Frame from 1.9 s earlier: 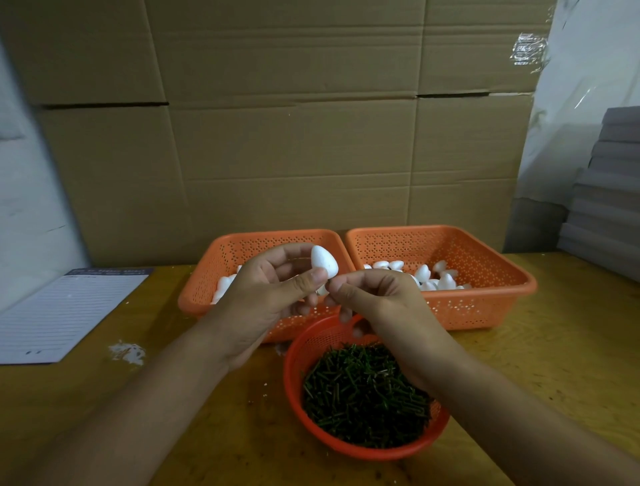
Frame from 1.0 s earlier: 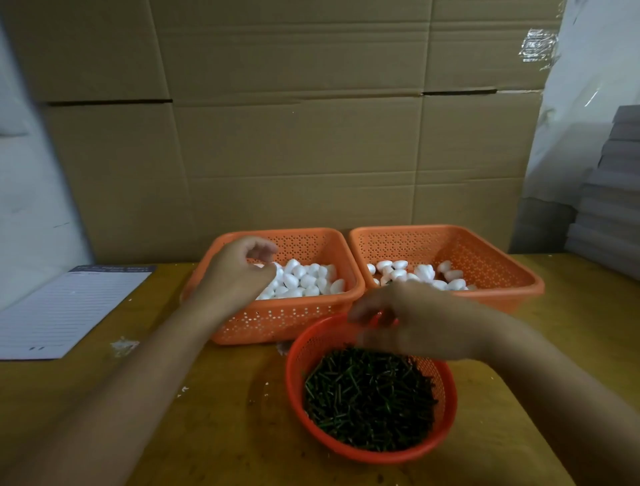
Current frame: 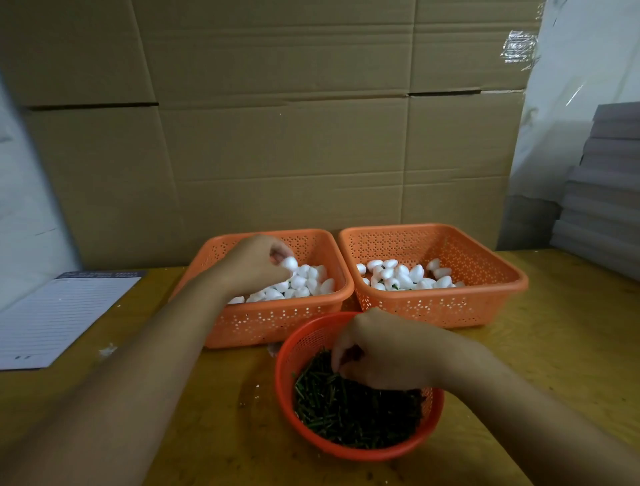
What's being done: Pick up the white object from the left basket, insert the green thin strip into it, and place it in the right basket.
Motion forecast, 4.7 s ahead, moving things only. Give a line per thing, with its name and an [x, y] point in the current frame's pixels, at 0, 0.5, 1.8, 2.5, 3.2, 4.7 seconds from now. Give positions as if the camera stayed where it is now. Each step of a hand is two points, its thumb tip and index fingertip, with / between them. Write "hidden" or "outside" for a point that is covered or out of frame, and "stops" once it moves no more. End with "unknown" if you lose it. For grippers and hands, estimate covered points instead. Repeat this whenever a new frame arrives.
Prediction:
white foam bud: [289, 264] [309, 271] [305, 262] [296, 250] [298, 256] [317, 270]
left hand: [290, 267]/[297, 257] [313, 291]/[316, 261] [314, 257]/[315, 257] [285, 233]/[313, 252] [288, 239]/[308, 254] [309, 277]/[314, 254]
right hand: [343, 365]/[328, 368] [344, 365]/[332, 371] [343, 363]/[335, 369] [345, 346]/[325, 351] [330, 321]/[330, 320] [347, 260]/[343, 266]

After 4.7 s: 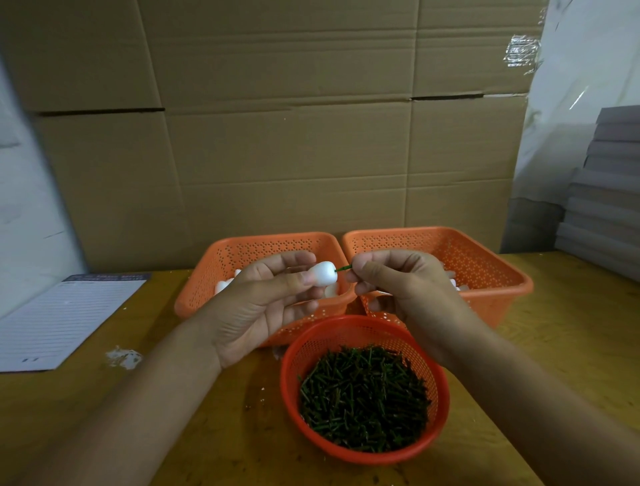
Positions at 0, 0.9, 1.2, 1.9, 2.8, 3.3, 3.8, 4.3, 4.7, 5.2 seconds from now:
white foam bud: [323, 274] [324, 275] [327, 281] [330, 277] [328, 277] [400, 237] hidden hidden hidden hidden
thin green stem: [344, 269] [338, 278] hidden hidden hidden [408, 250] hidden hidden hidden hidden
left hand: [315, 280]/[320, 258] [319, 270]/[317, 256] [321, 268]/[318, 256] [333, 291]/[328, 268] [318, 281]/[336, 266] [282, 257]/[292, 245] [267, 263]/[278, 249] [279, 277]/[290, 271] [288, 292]/[289, 290] [291, 282]/[298, 270]
right hand: [352, 264]/[349, 269] [339, 282]/[336, 288] [324, 306]/[323, 312] [323, 300]/[329, 307] [320, 303]/[322, 315] [406, 252]/[405, 267] [399, 263]/[396, 273] [348, 412]/[324, 382] stops

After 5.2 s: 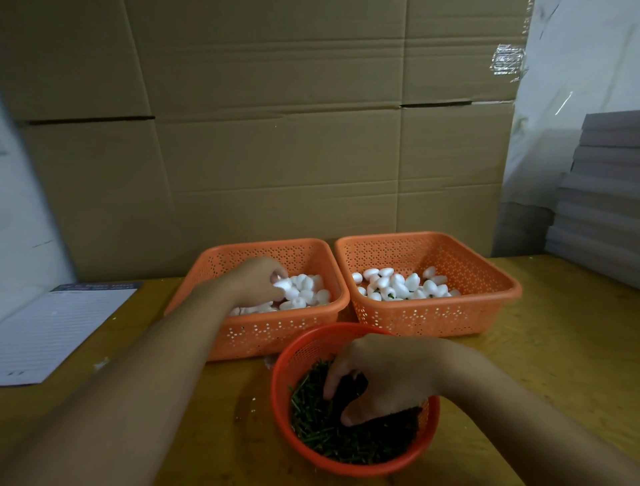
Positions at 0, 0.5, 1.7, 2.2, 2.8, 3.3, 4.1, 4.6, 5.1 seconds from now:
white foam bud: [283, 285] [325, 294] [304, 286] [309, 295] [311, 296] [304, 289] [296, 279] [291, 277] [304, 288]
left hand: [283, 290]/[290, 277] [327, 316]/[336, 281] [306, 295]/[308, 275] [313, 307]/[315, 285] [314, 308]/[316, 286] [306, 301]/[308, 281] [306, 287]/[306, 277] [286, 268]/[307, 265] [311, 290]/[314, 276]
right hand: [338, 417]/[317, 394] [338, 414]/[321, 399] [343, 301]/[345, 308] [349, 297]/[348, 306] [341, 299]/[340, 314] [348, 292]/[346, 306] [345, 302]/[344, 314] [344, 303]/[344, 314] [346, 292]/[345, 306]

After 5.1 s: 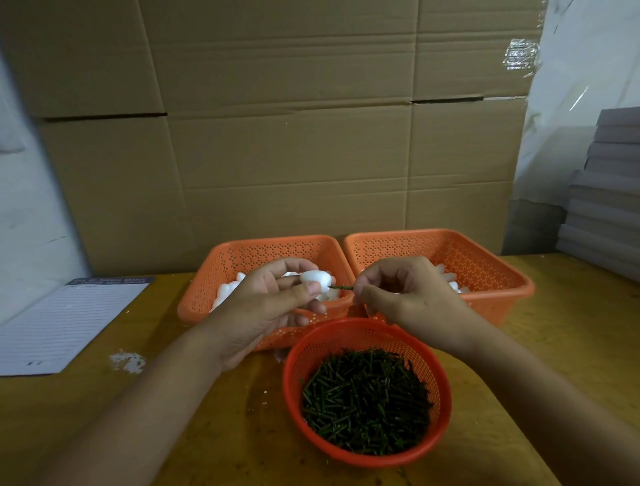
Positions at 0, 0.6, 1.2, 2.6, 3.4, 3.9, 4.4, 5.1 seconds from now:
white foam bud: [317, 282] [323, 290] [325, 289] [335, 273] [330, 277] [328, 276] [325, 272] [434, 236]
thin green stem: [343, 288] [345, 294] [345, 290] hidden hidden hidden hidden [442, 246]
left hand: [324, 284]/[327, 270] [335, 296]/[332, 278] [339, 296]/[331, 279] [327, 284]/[332, 267] [329, 288]/[338, 270] [325, 284]/[335, 266] [328, 288]/[329, 265] [260, 255]/[269, 244]
right hand: [358, 287]/[357, 301] [353, 290]/[353, 305] [349, 283]/[350, 309] [333, 297]/[331, 308] [328, 300]/[328, 317] [330, 298]/[319, 314] [330, 300]/[325, 309] [438, 246]/[444, 268]

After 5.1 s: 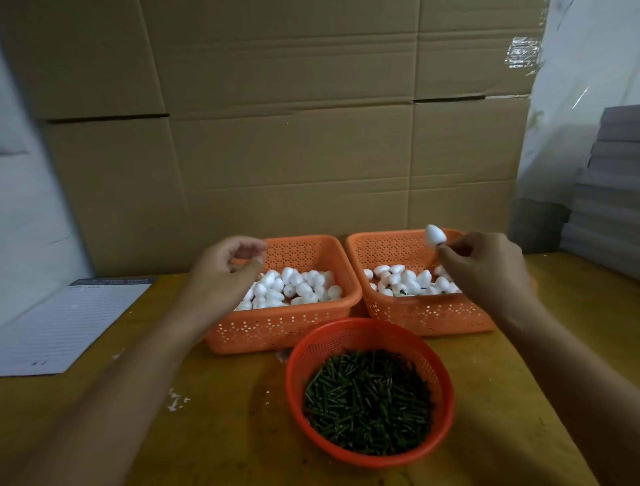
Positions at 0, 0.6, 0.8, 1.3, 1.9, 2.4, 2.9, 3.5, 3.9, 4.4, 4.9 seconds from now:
white foam bud: hidden hidden hidden hidden [291, 267] [312, 286] [316, 295] [307, 277] [313, 285] stops
left hand: [261, 255]/[270, 244] [261, 284]/[270, 279] [270, 294]/[277, 288] [279, 315]/[288, 313] [296, 262]/[297, 255] [314, 281]/[325, 275] [326, 313]/[326, 290] [300, 250]/[325, 268] [323, 292]/[317, 272] [319, 287]/[326, 263] [320, 283]/[328, 262]
right hand: [440, 245]/[446, 268] [334, 352]/[327, 334] [342, 385]/[327, 357] [354, 389]/[336, 376] [350, 379]/[334, 372] [350, 381]/[334, 372] [350, 381]/[334, 374] [347, 372]/[341, 377] [346, 364]/[339, 367] [350, 342]/[344, 346] [349, 292]/[329, 288]

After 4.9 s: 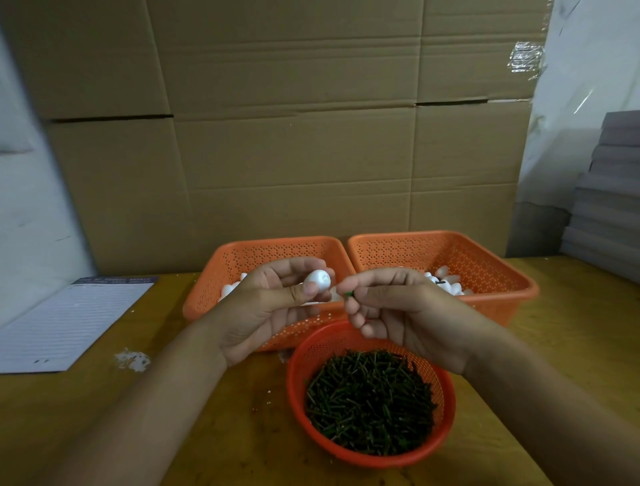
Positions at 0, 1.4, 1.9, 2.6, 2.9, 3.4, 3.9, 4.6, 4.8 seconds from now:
white foam bud: [318, 281] [320, 280] [318, 272] [321, 277] [322, 280] [329, 289] [332, 291] [333, 280] [334, 281]
thin green stem: [348, 295] [346, 279] [350, 278] [348, 276] [345, 274] [343, 283] [346, 286] hidden hidden
left hand: [323, 284]/[331, 263] [326, 293]/[328, 266] [321, 271]/[333, 262] [323, 287]/[328, 267] [329, 290]/[328, 269] [339, 297]/[338, 278] [338, 300]/[337, 282] [333, 283]/[337, 265] [331, 287]/[337, 265]
right hand: [353, 292]/[332, 288] [360, 273]/[357, 280] [366, 270]/[360, 278] [362, 268]/[358, 275] [360, 266]/[356, 273] [349, 276]/[345, 287] [350, 278]/[344, 292] [339, 299]/[338, 314] [337, 300]/[335, 315]

